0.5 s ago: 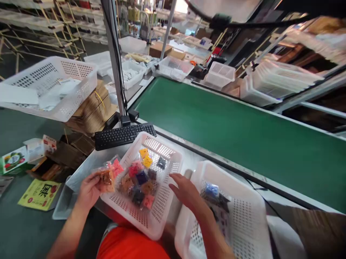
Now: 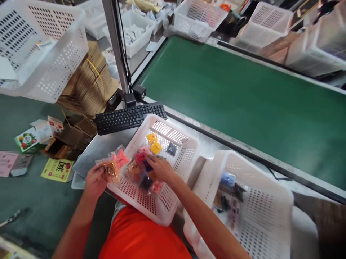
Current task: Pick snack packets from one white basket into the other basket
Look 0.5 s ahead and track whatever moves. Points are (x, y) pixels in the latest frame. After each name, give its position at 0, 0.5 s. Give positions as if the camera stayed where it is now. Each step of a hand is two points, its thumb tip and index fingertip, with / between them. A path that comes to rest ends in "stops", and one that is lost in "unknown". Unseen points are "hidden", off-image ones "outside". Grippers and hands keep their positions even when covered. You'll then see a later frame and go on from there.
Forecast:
dark purple snack packet: (148, 165) (160, 160)
right hand: (153, 168)/(146, 158) (165, 161)/(162, 160)

